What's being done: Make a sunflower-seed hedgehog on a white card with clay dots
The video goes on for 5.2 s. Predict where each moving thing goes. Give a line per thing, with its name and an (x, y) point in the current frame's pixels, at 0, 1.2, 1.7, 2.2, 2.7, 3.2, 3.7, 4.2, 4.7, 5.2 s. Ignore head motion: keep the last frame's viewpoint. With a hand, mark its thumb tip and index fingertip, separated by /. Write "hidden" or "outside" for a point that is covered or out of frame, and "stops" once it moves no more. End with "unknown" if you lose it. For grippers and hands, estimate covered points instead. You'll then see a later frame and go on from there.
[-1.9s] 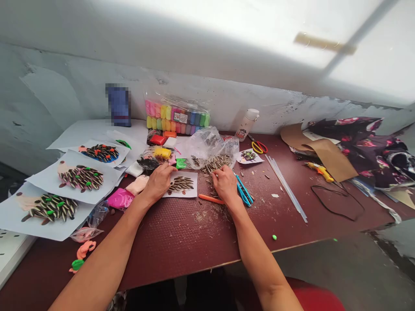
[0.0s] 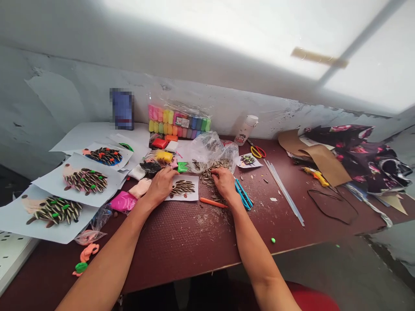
right hand: (213, 174)/(209, 171) (213, 175)/(208, 172) (208, 178)/(203, 175) (206, 177)/(204, 179) (208, 188)/(203, 189) (196, 184)/(190, 182) (189, 190)/(187, 193) stops

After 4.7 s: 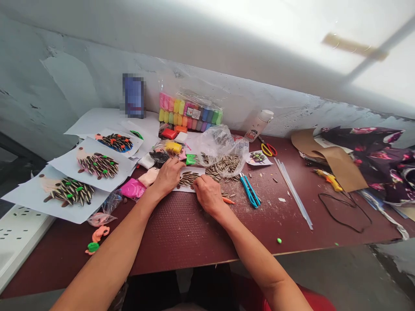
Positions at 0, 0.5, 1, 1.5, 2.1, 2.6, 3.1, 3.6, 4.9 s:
right hand: (195, 183)/(194, 187) (194, 184)/(194, 187) (216, 174)/(213, 176) (219, 174)/(216, 176) (211, 177)/(208, 176) (212, 174)/(210, 178) (214, 177)/(209, 177) (206, 180)/(201, 181) (210, 178)/(207, 179)

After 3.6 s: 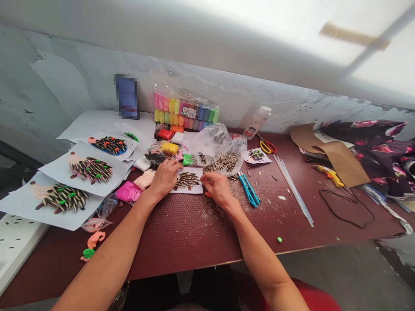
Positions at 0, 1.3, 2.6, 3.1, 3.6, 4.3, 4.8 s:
left hand: (176, 169)/(183, 170) (176, 169)/(184, 170) (165, 170)/(176, 168) (164, 181)/(176, 180) stops
right hand: (204, 180)/(199, 181) (208, 178)/(205, 180) (216, 172)/(212, 172) stops

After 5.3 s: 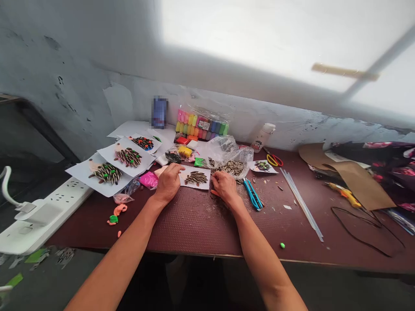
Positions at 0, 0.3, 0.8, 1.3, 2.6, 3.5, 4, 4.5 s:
left hand: (175, 173)/(186, 170) (177, 172)/(186, 171) (179, 163)/(188, 162) (173, 163)/(183, 163) (182, 170)/(190, 171) (182, 168)/(189, 171) (182, 169)/(190, 171) (193, 165)/(192, 155)
right hand: (214, 177)/(213, 179) (216, 176)/(214, 180) (218, 176)/(213, 175) (215, 177)/(212, 178) (204, 162)/(201, 162) (201, 163)/(202, 160) (204, 161)/(202, 161) (199, 157)/(196, 159)

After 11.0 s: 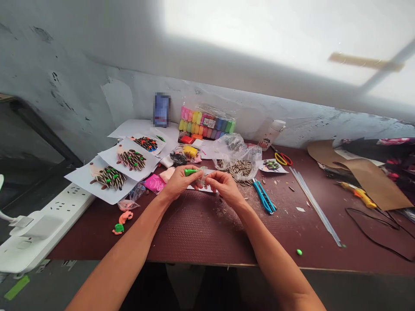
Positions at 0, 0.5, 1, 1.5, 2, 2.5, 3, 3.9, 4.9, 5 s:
small clear bag of green clay: (195, 174) (196, 173) (198, 172) (211, 163) (217, 169) (212, 171) (210, 173) (205, 177) (202, 173) (202, 173)
left hand: (208, 173)/(203, 176) (209, 176)/(203, 173) (208, 174)/(202, 164) (203, 161)/(200, 153) (219, 177)/(217, 179) (204, 167)/(204, 171) (210, 167)/(206, 157) (208, 171)/(206, 171) (206, 177)/(204, 169) (207, 178)/(204, 172)
right hand: (205, 177)/(206, 182) (204, 177)/(204, 180) (207, 174)/(208, 181) (216, 170)/(218, 175) (215, 172)/(217, 180) (212, 174)/(218, 182) (217, 170)/(222, 171) (211, 173)/(214, 174) (212, 175)/(206, 176) (210, 176)/(205, 176)

